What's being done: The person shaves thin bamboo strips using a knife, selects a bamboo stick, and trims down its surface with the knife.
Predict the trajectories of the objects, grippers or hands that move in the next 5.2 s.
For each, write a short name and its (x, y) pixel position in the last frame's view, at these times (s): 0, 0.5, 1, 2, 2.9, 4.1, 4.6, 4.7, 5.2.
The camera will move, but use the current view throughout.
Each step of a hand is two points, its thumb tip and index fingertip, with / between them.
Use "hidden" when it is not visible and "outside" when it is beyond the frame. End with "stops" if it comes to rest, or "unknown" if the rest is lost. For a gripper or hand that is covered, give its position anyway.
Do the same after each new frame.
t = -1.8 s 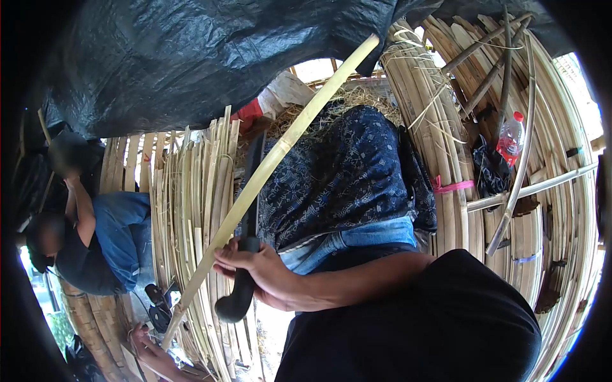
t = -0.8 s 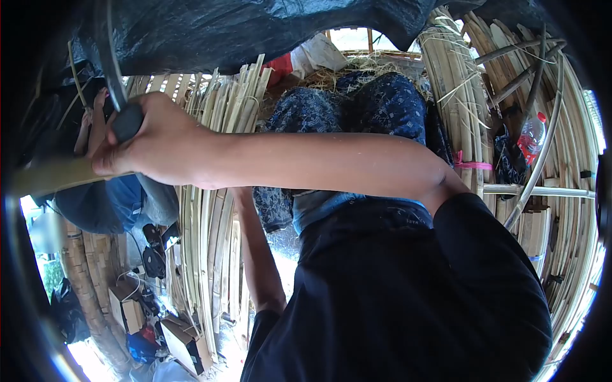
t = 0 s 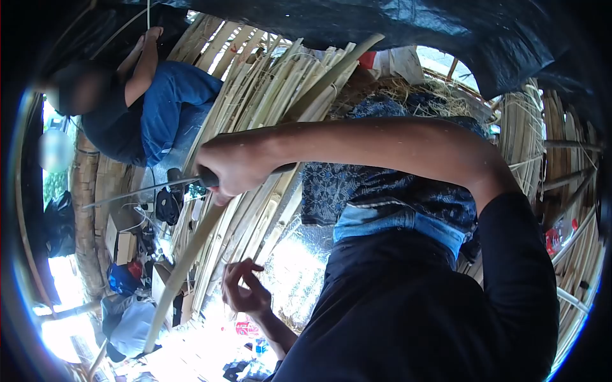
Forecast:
machete with black handle: (167, 185) (316, 131) (372, 111) (371, 128) (391, 142) (381, 142) (358, 119) (358, 130) (369, 112)
long thin bamboo strip: (220, 205) (354, 164) (398, 153) (361, 150) (368, 147) (365, 144) (370, 138) (368, 142) (369, 136)
left hand: (242, 269)/(244, 264) (336, 213)/(321, 196) (352, 199)/(343, 201) (347, 189)/(336, 186) (361, 180)/(351, 169) (357, 172)/(355, 185) stops
right hand: (222, 207)/(226, 191) (364, 151)/(364, 141) (432, 149)/(432, 131) (405, 160)/(417, 154) (423, 157)/(436, 150) (418, 139)/(420, 127) (400, 142)/(405, 133) (398, 146)/(404, 136) (410, 130)/(415, 122)

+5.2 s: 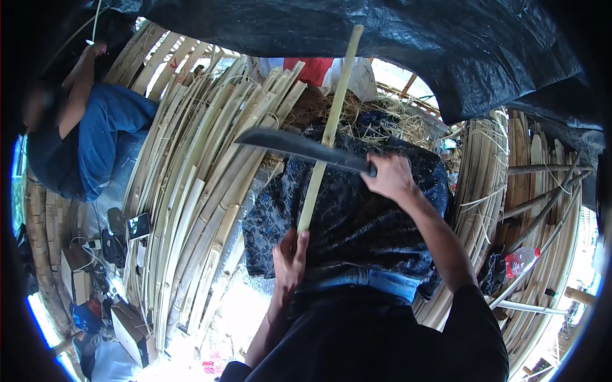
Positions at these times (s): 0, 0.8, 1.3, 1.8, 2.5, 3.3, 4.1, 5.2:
machete with black handle: (316, 151) (324, 138) (345, 116) (396, 109) (393, 113) (351, 142) (353, 137) (342, 119)
long thin bamboo strip: (315, 185) (324, 175) (334, 181) (345, 190) (347, 184) (329, 156) (324, 168) (304, 174)
left hand: (304, 230)/(299, 243) (306, 232)/(298, 247) (254, 224)/(261, 224) (256, 243)/(260, 241) (324, 230)/(311, 210) (311, 205)/(300, 197) (311, 211)/(302, 215) (300, 223)/(287, 198)
right hand: (362, 172)/(368, 162) (350, 182)/(356, 171) (334, 175)/(341, 179) (366, 150)/(369, 157) (370, 147)/(372, 153) (375, 177)/(388, 168) (375, 159)/(396, 156) (375, 145)/(391, 138)

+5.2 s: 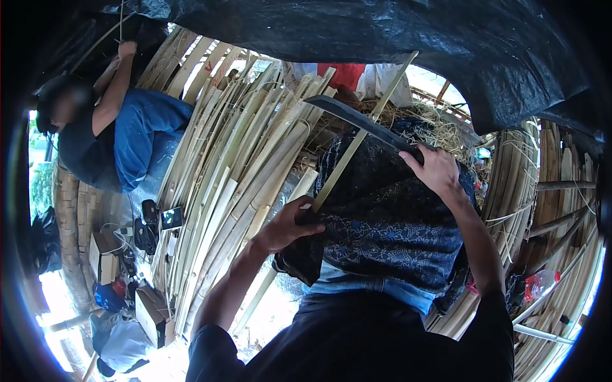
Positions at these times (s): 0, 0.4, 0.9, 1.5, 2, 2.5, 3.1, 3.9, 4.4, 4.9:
machete with black handle: (371, 128) (377, 141) (365, 130) (362, 137) (359, 140) (380, 135) (374, 121) (394, 117) (392, 135) (433, 99)
long thin bamboo strip: (331, 181) (345, 177) (337, 184) (333, 185) (345, 183) (355, 182) (354, 177) (362, 175) (363, 184) (364, 176)
left hand: (323, 228)/(315, 203) (338, 215)/(326, 213) (344, 229)/(323, 216) (342, 230)/(318, 224) (341, 221)/(327, 218) (336, 223)/(325, 221) (336, 221)/(325, 218) stops
right hand: (402, 156)/(419, 148) (403, 166)/(420, 158) (397, 159)/(413, 152) (395, 162)/(410, 145) (394, 168)/(411, 157) (406, 162)/(425, 153) (405, 150)/(416, 170) (420, 149)/(436, 154) (410, 157)/(431, 155) (448, 133)/(459, 143)

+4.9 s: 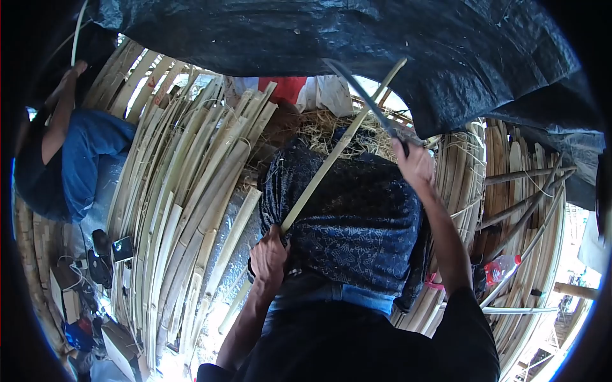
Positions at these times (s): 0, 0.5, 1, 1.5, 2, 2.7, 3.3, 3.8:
machete with black handle: (376, 110) (303, 183) (332, 141) (331, 131) (373, 134) (364, 149) (361, 147) (358, 144)
right hand: (391, 142)/(403, 150) (328, 200)/(351, 193) (357, 168)/(375, 170) (363, 163)/(370, 172) (388, 154)/(381, 173) (385, 174)/(391, 194) (373, 174)/(376, 194) (363, 184)/(384, 169)

